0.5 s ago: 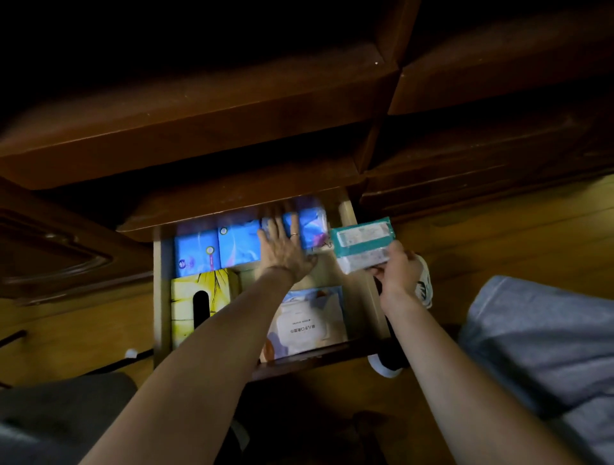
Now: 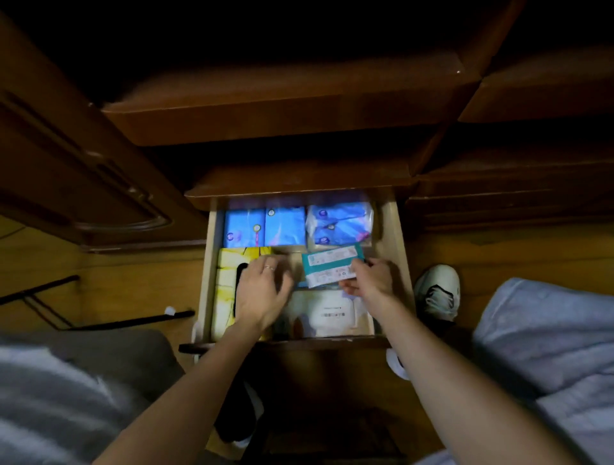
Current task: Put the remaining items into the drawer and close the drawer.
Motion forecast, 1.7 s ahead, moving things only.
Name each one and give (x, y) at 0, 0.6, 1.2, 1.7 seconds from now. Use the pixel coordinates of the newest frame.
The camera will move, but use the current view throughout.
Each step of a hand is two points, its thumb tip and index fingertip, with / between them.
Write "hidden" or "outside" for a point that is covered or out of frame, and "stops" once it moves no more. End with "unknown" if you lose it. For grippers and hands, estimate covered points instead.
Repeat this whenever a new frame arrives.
teal and white box: (332, 266) (319, 316) (316, 298) (316, 298)
wooden drawer: (303, 275) (303, 275) (301, 271) (304, 219)
left hand: (288, 272)/(282, 260) (306, 307)/(311, 298) (278, 330)/(282, 315) (267, 239)/(260, 232)
right hand: (352, 264)/(353, 265) (329, 315)/(335, 291) (348, 329)/(338, 310) (333, 219)/(342, 228)

